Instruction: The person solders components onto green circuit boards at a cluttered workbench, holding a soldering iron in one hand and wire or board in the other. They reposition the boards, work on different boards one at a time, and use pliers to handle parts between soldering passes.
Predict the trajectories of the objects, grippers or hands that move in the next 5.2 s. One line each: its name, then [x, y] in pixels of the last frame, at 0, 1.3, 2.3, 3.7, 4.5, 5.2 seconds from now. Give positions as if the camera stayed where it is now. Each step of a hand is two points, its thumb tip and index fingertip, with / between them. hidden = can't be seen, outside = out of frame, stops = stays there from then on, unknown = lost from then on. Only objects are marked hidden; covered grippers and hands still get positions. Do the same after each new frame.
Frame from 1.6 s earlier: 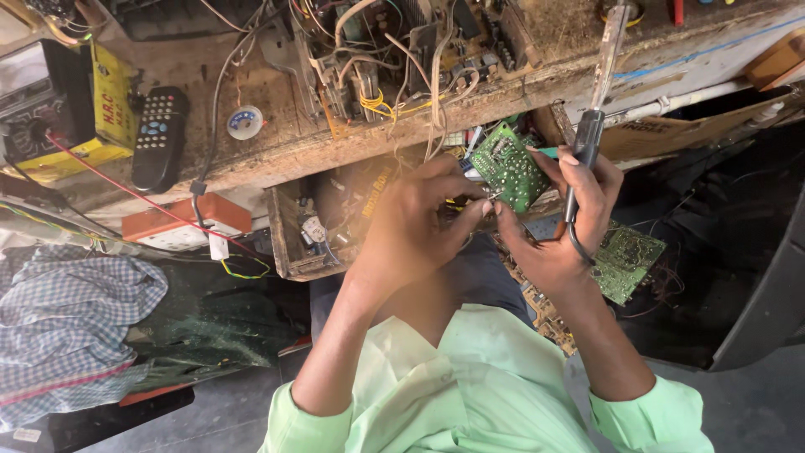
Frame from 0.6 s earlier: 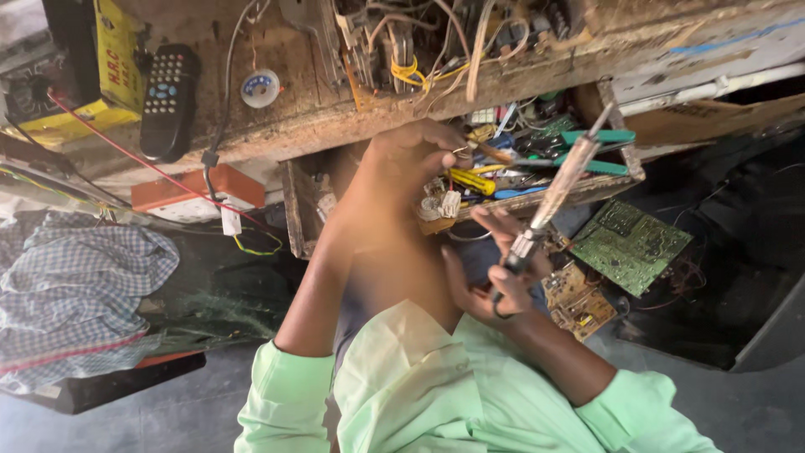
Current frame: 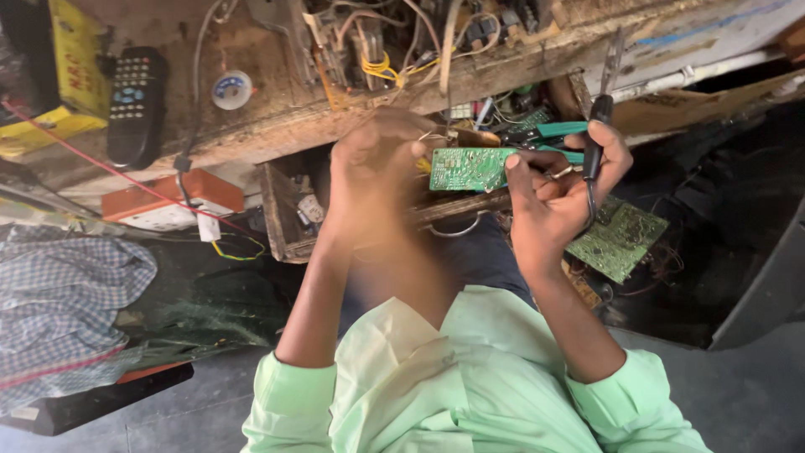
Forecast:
beige twin wire: [447, 60] [453, 86] [454, 77] [452, 86] stops
left hand: [424, 149]/[424, 134] [467, 196]/[463, 185] [466, 198]/[459, 186] [465, 193]/[463, 183] [456, 197]/[456, 187] [455, 199]/[455, 188]

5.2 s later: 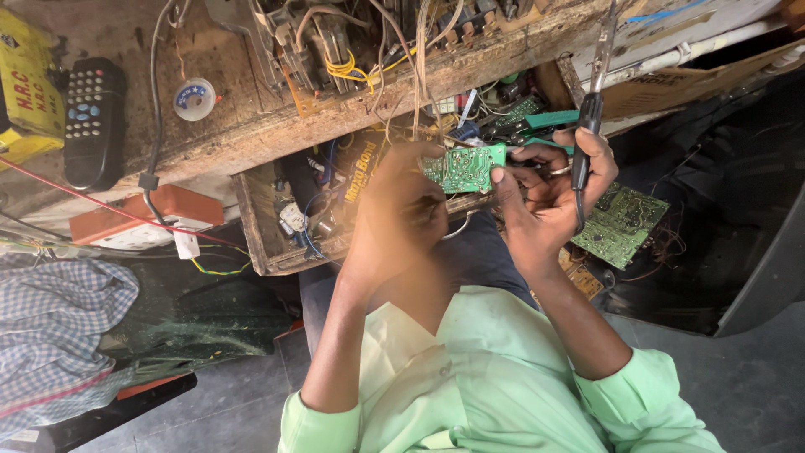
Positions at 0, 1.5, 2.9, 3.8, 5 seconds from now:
soldering iron: [591, 106] [597, 105] [626, 124] [557, 121] [568, 238]
narrow green circuit board with white part: [464, 169] [467, 167] [454, 166] [464, 178] [457, 183]
right hand: [498, 171]/[575, 144] [503, 172]/[580, 143] [560, 181]/[616, 161] [478, 194]/[545, 160] [618, 268]/[616, 233]

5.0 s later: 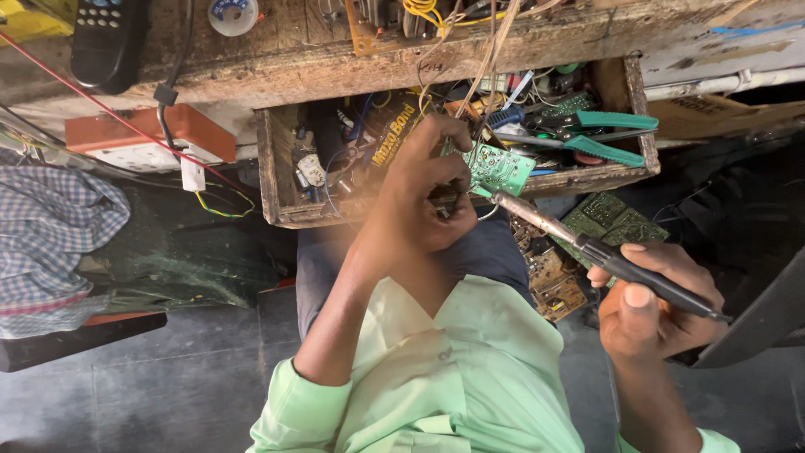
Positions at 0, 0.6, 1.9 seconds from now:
right hand: [641, 289]/[644, 253] [634, 268]/[640, 236] [614, 288]/[638, 249]

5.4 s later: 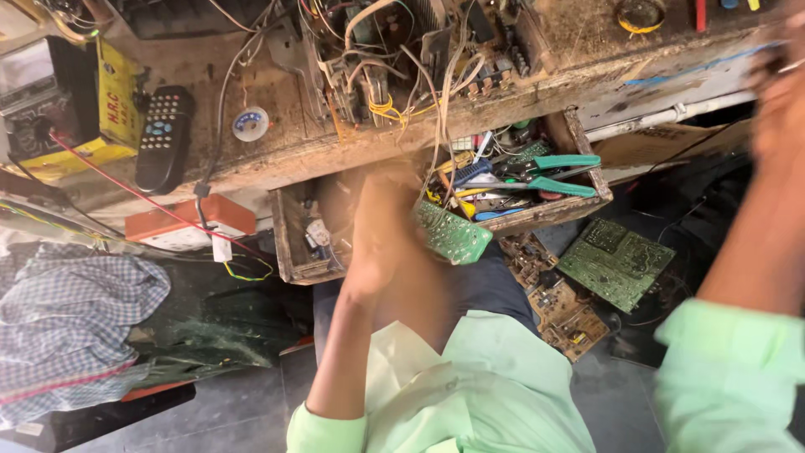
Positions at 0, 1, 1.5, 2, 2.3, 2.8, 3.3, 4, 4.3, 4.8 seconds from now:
squarish green circuit board: hidden [539, 188] [512, 199] [509, 202] [491, 206] [503, 190] [497, 209] [486, 220] [486, 220] [465, 213]
narrow green circuit board with white part: [450, 233] [463, 214] [467, 218] [462, 216] [459, 214] stops
beige twin wire: [443, 120] [444, 127] [443, 127] [449, 138] stops
left hand: [417, 213]/[413, 184] [435, 221]/[426, 195] [477, 232]/[473, 210] [488, 235]/[485, 226] [477, 236]/[482, 227] [415, 226]/[444, 203] [478, 248]/[471, 232] [462, 237]/[466, 232] [459, 240]/[464, 229] [436, 237]/[440, 225]

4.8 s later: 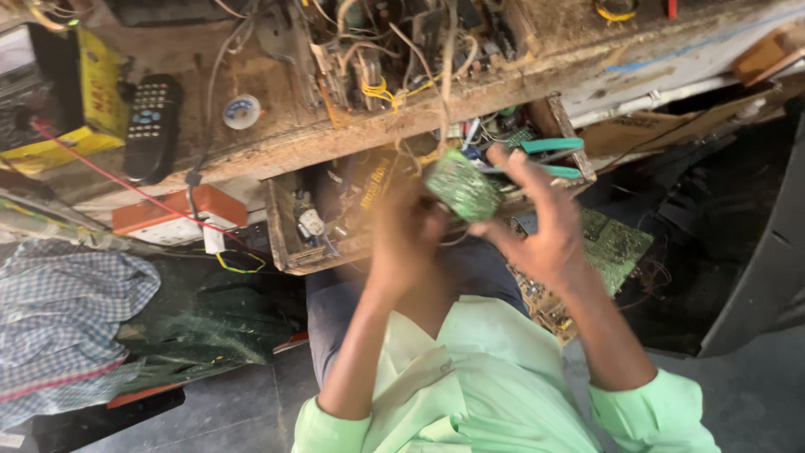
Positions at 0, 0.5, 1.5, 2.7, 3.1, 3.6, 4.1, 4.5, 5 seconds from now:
squarish green circuit board: [463, 187] [460, 200] [496, 179] [489, 185] [484, 184] [493, 186] [490, 191] stops
teal-handled pliers: [538, 156] [525, 154] [513, 252] [520, 258] [519, 257] [518, 263] [513, 266] [503, 268] [497, 268]
left hand: [436, 212]/[439, 199] [437, 210]/[434, 205] [489, 208]/[484, 200] [487, 219]/[485, 208] [483, 214]/[480, 208] [479, 223]/[481, 212] [476, 219]/[474, 211] [470, 220]/[470, 212] [467, 217]/[465, 213]
right hand: [485, 218]/[526, 156] [528, 169]/[530, 142] [515, 265]/[502, 261] [515, 271]/[513, 238] [512, 271]/[503, 229] [510, 277]/[510, 246] [501, 273]/[491, 236] [490, 275]/[484, 246] [483, 277]/[475, 236]

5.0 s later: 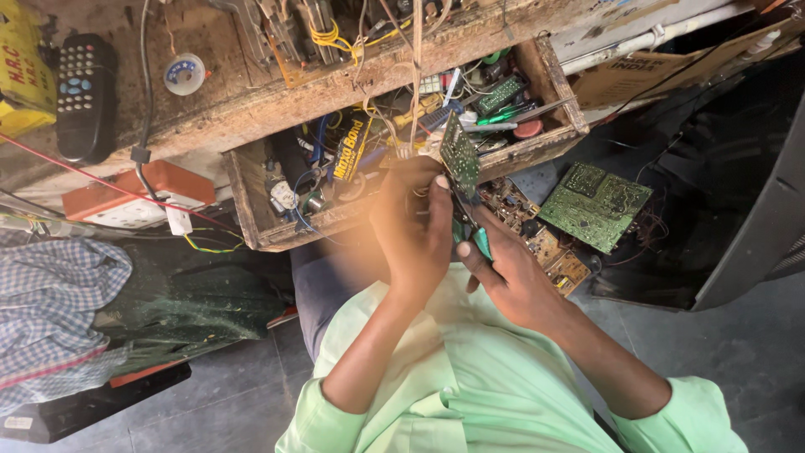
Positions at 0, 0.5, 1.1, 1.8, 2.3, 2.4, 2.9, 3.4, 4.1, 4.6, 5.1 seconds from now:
squarish green circuit board: [459, 156] [460, 159] [423, 176] [396, 237] [356, 237] [350, 236] [322, 231] hidden hidden hidden hidden
teal-handled pliers: [473, 234] [471, 234] [518, 109] [506, 117] stops
round yellow flux tin: hidden hidden hidden outside outside outside outside outside [397, 178] [365, 188] [364, 193]
beige twin wire: [418, 70] [418, 70] [408, 51] [382, 59] [380, 55] [383, 55] [379, 42] [381, 46] [379, 65] stops
left hand: [438, 181]/[435, 177] [435, 181]/[433, 180] [406, 164]/[401, 157] [390, 201]/[386, 189] [376, 221]/[360, 211] [379, 217]/[364, 208] [359, 203]/[356, 189] [353, 191]/[352, 177] [361, 199]/[359, 190] [363, 206]/[359, 197] [366, 212]/[364, 201]
right hand: [457, 244]/[450, 201] [459, 246]/[455, 207] [513, 119]/[534, 93] [414, 202]/[404, 177] [421, 222]/[397, 192] [418, 217]/[398, 193] [480, 126]/[499, 124] outside [423, 203]/[439, 132] [398, 210]/[414, 149] [396, 214]/[411, 161]

